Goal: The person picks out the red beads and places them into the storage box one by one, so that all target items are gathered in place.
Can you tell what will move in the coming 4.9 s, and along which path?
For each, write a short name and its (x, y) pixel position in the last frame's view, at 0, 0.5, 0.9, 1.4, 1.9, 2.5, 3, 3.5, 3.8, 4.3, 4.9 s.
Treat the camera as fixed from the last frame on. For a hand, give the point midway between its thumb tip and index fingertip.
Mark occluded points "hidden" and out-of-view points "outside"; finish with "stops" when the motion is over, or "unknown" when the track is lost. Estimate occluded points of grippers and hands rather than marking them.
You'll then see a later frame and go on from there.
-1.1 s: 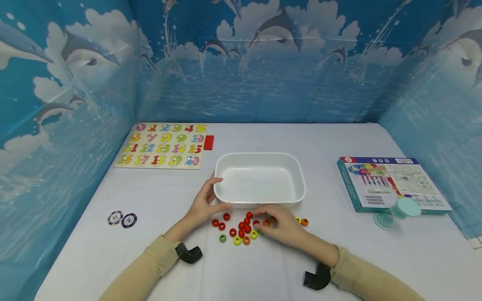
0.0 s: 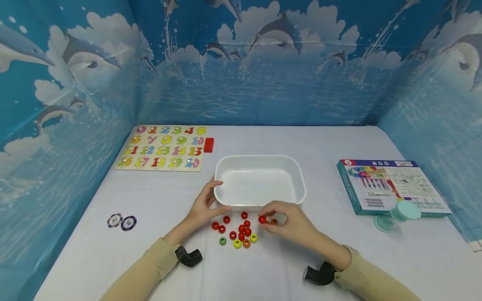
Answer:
red bead: (262, 219) (246, 157) (230, 174) (230, 180) stops
red bead: (248, 232) (248, 232) (248, 232) (248, 232) (248, 232) (248, 232) (248, 231) (249, 230) (250, 226) (243, 167) (238, 176)
right hand: (266, 220) (252, 160) (238, 174) (237, 179) (244, 174) (254, 230) (252, 232) (253, 231) (254, 227) (248, 169) (245, 177)

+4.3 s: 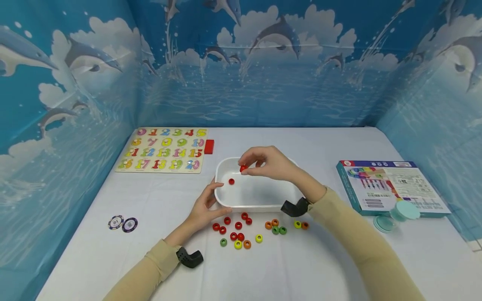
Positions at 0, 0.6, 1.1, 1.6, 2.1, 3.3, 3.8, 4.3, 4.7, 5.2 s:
red bead: (243, 168) (238, 177) (238, 181) stops
red bead: (249, 222) (249, 222) (249, 222) (249, 222) (249, 222) (250, 225) (250, 171) (246, 173) (246, 179) (246, 181)
right hand: (248, 170) (245, 178) (244, 181) (250, 173) (256, 227) (255, 228) (256, 174) (251, 171) (251, 180) (251, 180)

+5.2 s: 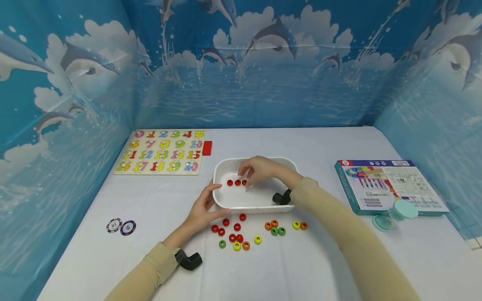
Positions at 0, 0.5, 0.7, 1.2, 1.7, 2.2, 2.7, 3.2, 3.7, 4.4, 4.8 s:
red bead: (237, 227) (237, 227) (237, 227) (237, 227) (238, 231) (253, 195) (249, 172) (249, 181) stops
right hand: (250, 180) (251, 201) (249, 220) (242, 230) (243, 232) (258, 197) (255, 170) (255, 181) (256, 174) (259, 220) (253, 224)

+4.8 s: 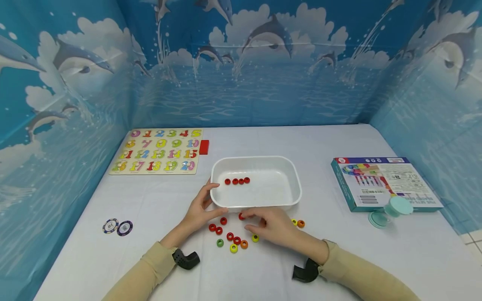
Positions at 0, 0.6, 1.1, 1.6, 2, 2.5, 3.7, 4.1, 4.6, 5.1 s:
red bead: (242, 217) (245, 225) (251, 189) (252, 172) (251, 178) stops
red bead: (236, 240) (236, 240) (236, 240) (236, 240) (236, 240) (236, 240) (236, 240) (237, 240) (244, 203) (229, 179)
right hand: (250, 223) (250, 228) (256, 191) (258, 172) (256, 179) (259, 176) (239, 241) (242, 241) (249, 205) (236, 179)

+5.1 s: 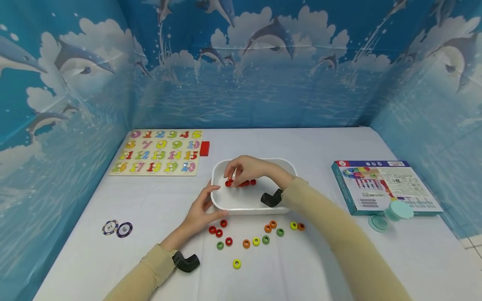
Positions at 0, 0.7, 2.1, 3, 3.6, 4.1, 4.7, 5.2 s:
red bead: (230, 181) (226, 193) stops
red bead: (229, 242) (229, 242) (228, 240) (239, 203) (232, 183) (233, 191) stops
right hand: (236, 181) (231, 189) (232, 238) (245, 207) (238, 182) (238, 190) (240, 180) (241, 226)

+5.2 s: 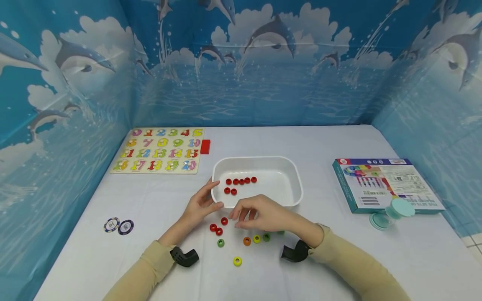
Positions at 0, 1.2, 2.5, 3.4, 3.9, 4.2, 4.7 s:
red bead: (224, 221) (234, 230) (239, 189) stops
right hand: (241, 224) (238, 231) (244, 189) (235, 203) (223, 229) (223, 228) (230, 233)

